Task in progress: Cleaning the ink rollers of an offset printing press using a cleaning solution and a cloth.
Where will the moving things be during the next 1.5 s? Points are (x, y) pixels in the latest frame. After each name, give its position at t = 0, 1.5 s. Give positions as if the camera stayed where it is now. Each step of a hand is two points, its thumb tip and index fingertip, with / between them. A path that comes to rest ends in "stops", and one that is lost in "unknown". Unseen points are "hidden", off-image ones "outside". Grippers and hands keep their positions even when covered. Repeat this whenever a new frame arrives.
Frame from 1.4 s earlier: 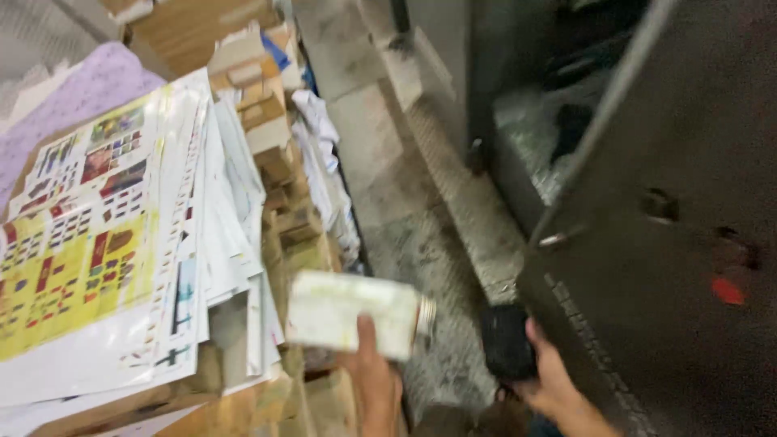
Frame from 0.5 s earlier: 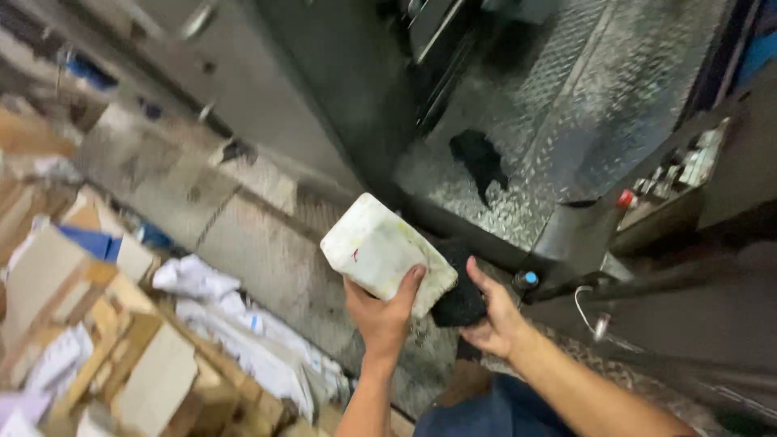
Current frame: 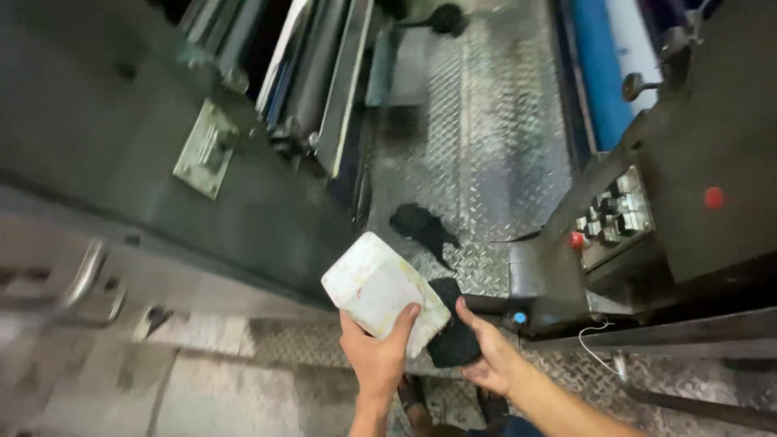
white plastic bottle: (384, 293) (345, 240)
black cleaning sponge: (452, 325) (394, 306)
left hand: (412, 309)/(371, 292) (366, 266)/(344, 229)
right hand: (461, 302)/(436, 322) (419, 283)/(391, 287)

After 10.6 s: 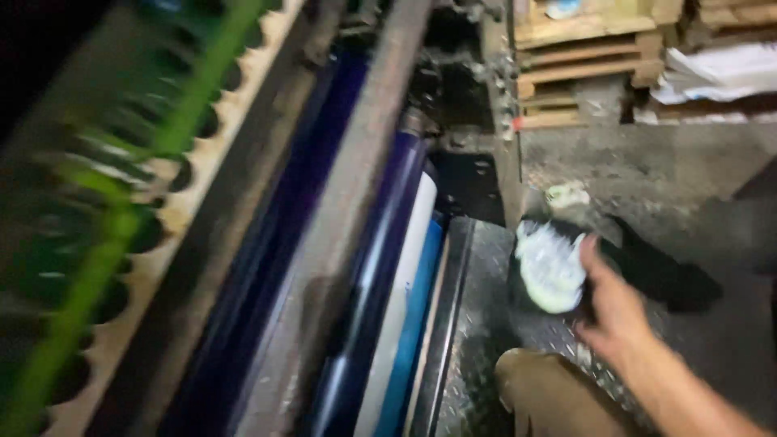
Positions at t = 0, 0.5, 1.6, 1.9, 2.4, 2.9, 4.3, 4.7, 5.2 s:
black cleaning sponge: (550, 269) (469, 403) outside outside outside outside outside outside outside
right hand: (589, 244)/(557, 250) (494, 362)/(479, 378) outside outside outside outside outside outside outside

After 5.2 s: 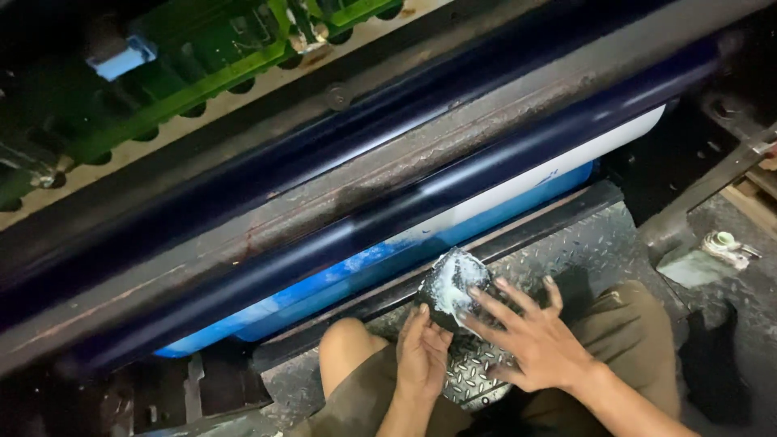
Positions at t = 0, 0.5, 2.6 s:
black cleaning sponge: (456, 288) (452, 289) (522, 254)
left hand: (423, 313)/(424, 313) (420, 317)/(431, 311) outside
right hand: (484, 368)/(466, 319) (481, 349)/(465, 304) (535, 260)/(513, 243)

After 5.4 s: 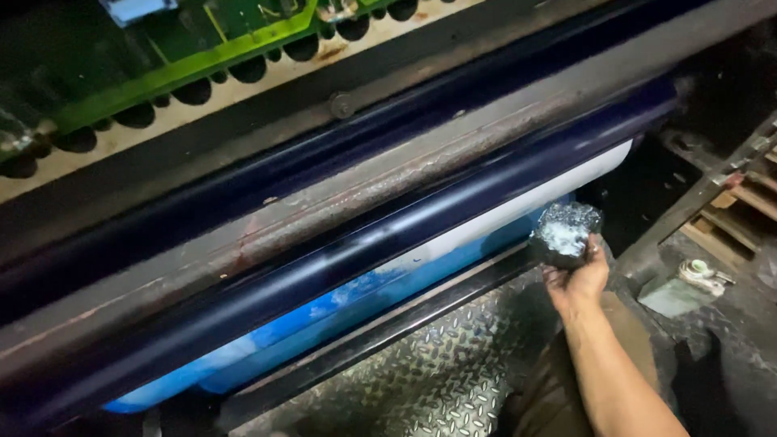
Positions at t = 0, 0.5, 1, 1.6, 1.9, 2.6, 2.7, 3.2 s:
black cleaning sponge: (565, 233) (422, 261) (455, 255) (163, 405) (447, 261) (288, 343) (408, 283) (326, 320)
right hand: (594, 235)/(575, 237) (414, 274)/(439, 255) (464, 261)/(463, 259) (197, 422)/(163, 415) (443, 282)/(443, 260) (308, 352)/(292, 347) (408, 306)/(406, 285) (330, 341)/(322, 336)

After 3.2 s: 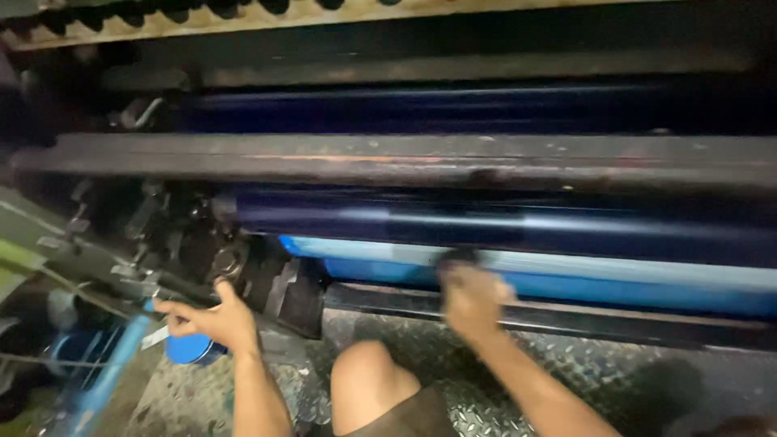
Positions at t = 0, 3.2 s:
black cleaning sponge: (460, 266) (704, 302)
right hand: (455, 286)/(449, 277) (711, 303)/(749, 303)

